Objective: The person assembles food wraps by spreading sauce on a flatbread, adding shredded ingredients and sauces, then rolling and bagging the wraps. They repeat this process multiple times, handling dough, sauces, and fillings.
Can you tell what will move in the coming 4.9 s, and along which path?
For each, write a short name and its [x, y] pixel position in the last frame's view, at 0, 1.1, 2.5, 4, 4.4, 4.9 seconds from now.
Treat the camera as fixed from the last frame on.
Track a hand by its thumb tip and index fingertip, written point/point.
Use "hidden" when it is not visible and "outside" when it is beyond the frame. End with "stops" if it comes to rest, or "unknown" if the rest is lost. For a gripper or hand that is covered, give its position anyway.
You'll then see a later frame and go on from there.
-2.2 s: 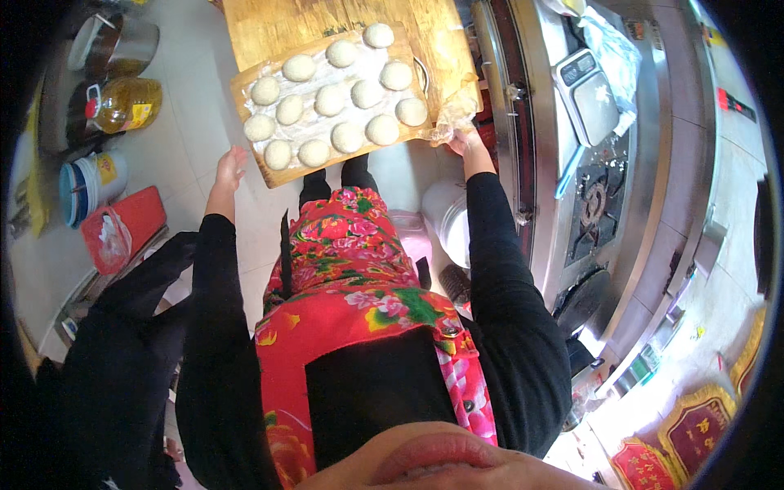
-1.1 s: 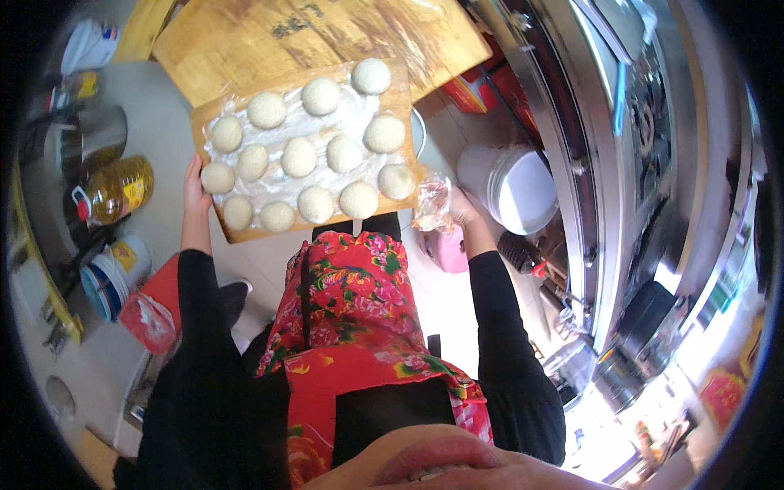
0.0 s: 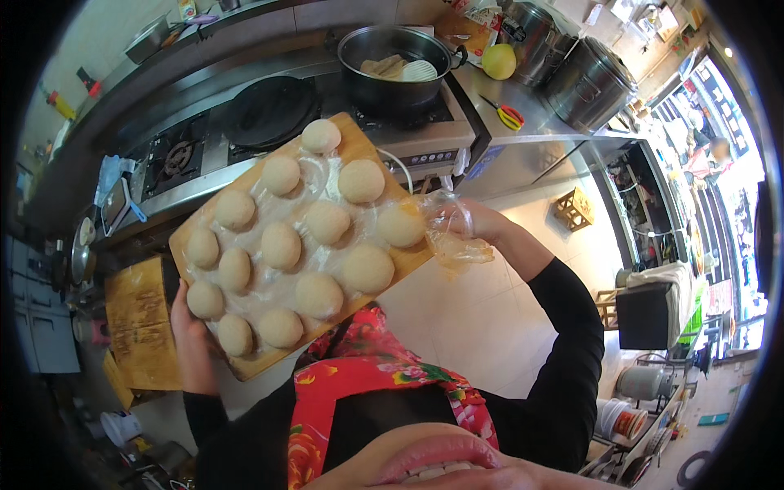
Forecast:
wooden board with dough balls: [292, 243] [388, 79] [393, 83] [371, 63] [385, 51] [385, 51]
clear plastic glove: [451, 229] [463, 26] [605, 110] [620, 200] [625, 231] [628, 245]
left hand: [182, 280]/[197, 273] [305, 128]/[310, 125] [328, 118]/[340, 120] [344, 93]/[369, 98] [347, 96]/[374, 102] [487, 150]/[507, 146]
right hand: [435, 228]/[438, 230] [457, 29]/[455, 33] [613, 90]/[601, 92] [634, 198]/[624, 194] [639, 231]/[630, 228] [647, 249]/[640, 250]

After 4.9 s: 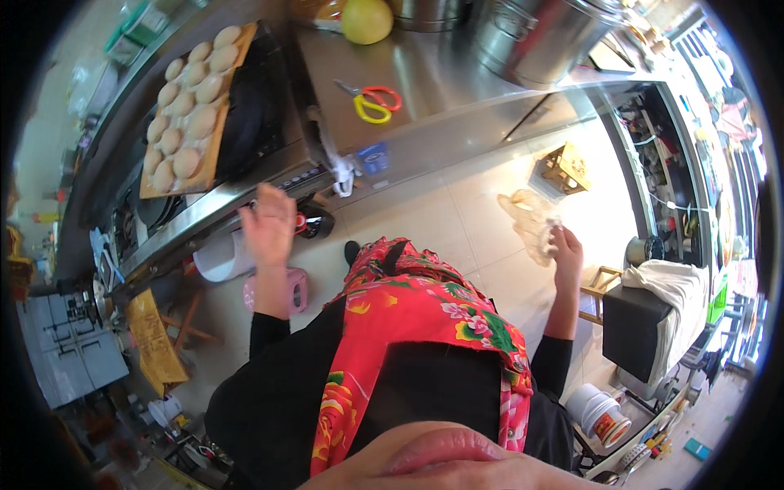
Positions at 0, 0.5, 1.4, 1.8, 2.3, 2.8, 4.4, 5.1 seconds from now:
clear plastic glove: [532, 223] [625, 207] hidden hidden hidden hidden hidden hidden
left hand: [246, 205]/[274, 181] [618, 208]/[623, 215] [712, 226]/[708, 230] [714, 249]/[709, 251] [715, 256]/[712, 259] [716, 255]/[713, 258] [715, 258]/[712, 261] [712, 269]/[709, 272]
right hand: [562, 230]/[554, 228] [619, 231]/[623, 230] [693, 280]/[692, 281] [693, 279]/[691, 283] [697, 273]/[696, 274] [697, 279]/[696, 281] [695, 275]/[695, 276] [694, 282]/[693, 283]

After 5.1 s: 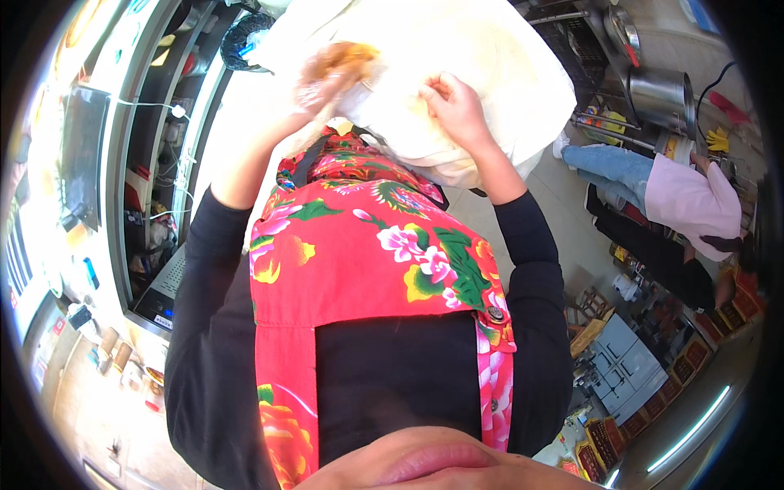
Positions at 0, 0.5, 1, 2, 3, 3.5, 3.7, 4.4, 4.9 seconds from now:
thin round flatbread: [451, 73] [461, 81] [455, 84] [433, 86] [442, 79] [436, 72] [436, 67] [451, 32] outside
left hand: [359, 65]/[366, 51] [429, 52]/[426, 45] [431, 63]/[443, 58] [452, 40]/[463, 33] [452, 63]/[461, 45] [462, 30]/[475, 23] [470, 13]/[479, 12] outside outside
right hand: [423, 89]/[424, 88] [443, 82]/[446, 79] [449, 107]/[457, 107] [473, 95]/[469, 97] [490, 49]/[486, 45] [503, 95]/[500, 96] [521, 68]/[515, 66] [566, 14]/[557, 14] outside

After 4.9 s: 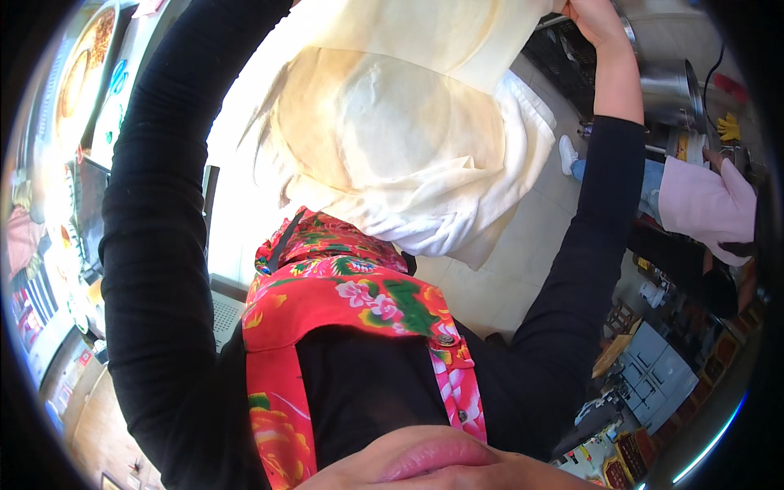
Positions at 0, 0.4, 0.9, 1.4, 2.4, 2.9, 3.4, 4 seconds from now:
thin round flatbread: [410, 43] outside [356, 77] [146, 186] [114, 190] [120, 189] [125, 175] [113, 184]

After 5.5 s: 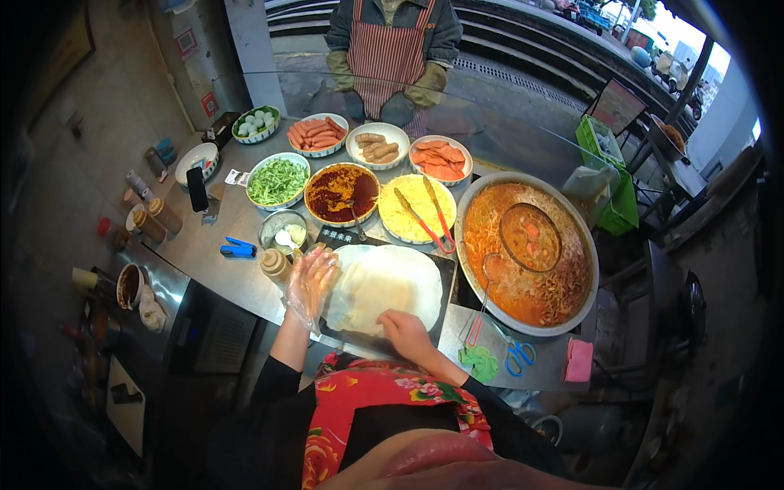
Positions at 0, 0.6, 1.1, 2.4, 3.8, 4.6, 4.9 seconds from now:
red-handled metal tongs: [428, 217] [421, 210] [422, 210] [474, 274] [562, 239] [558, 255] [456, 281]
braised yellow food chunk: hidden hidden hidden hidden [547, 227] [546, 241] [431, 277]
left hand: [297, 256]/[319, 248] [298, 263]/[319, 256] [265, 290]/[282, 281] [324, 284]/[332, 278] [321, 301]/[328, 297] [337, 309]/[346, 307] [374, 303]/[369, 291]
right hand: [383, 320]/[382, 322] [420, 247]/[424, 227] [434, 229]/[447, 206] [461, 289]/[454, 293] [562, 244]/[563, 241] [564, 259]/[566, 246] [476, 282]/[470, 269]

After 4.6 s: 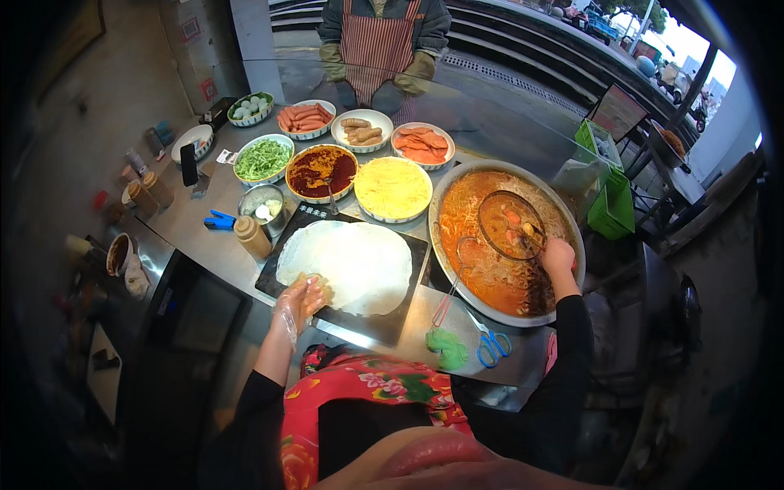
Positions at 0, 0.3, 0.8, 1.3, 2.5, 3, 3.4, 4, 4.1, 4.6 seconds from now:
red-handled metal tongs: [539, 241] [423, 254] [390, 270] [376, 270] [367, 272] [364, 274] [360, 275] [461, 244] [518, 223] [529, 219]
braised yellow food chunk: [528, 228] [399, 256] [356, 269] [356, 265] [352, 259] [350, 262] [347, 265] [343, 255] stops
left hand: [303, 280]/[313, 280] [341, 277]/[339, 266] [366, 279]/[361, 258] [361, 267]/[356, 256] [346, 264]/[341, 253] [344, 267]/[335, 253] [339, 269]/[330, 257] [334, 260]/[321, 249] [330, 258]/[317, 248] [296, 261]/[297, 258]
right hand: [547, 248]/[550, 235] [447, 262]/[441, 248] [411, 287]/[413, 268] [388, 297]/[392, 276] [379, 291]/[384, 295] [374, 293]/[375, 290] [365, 295]/[368, 294] [457, 259]/[460, 245] [508, 227]/[512, 211] [532, 224]/[533, 221]

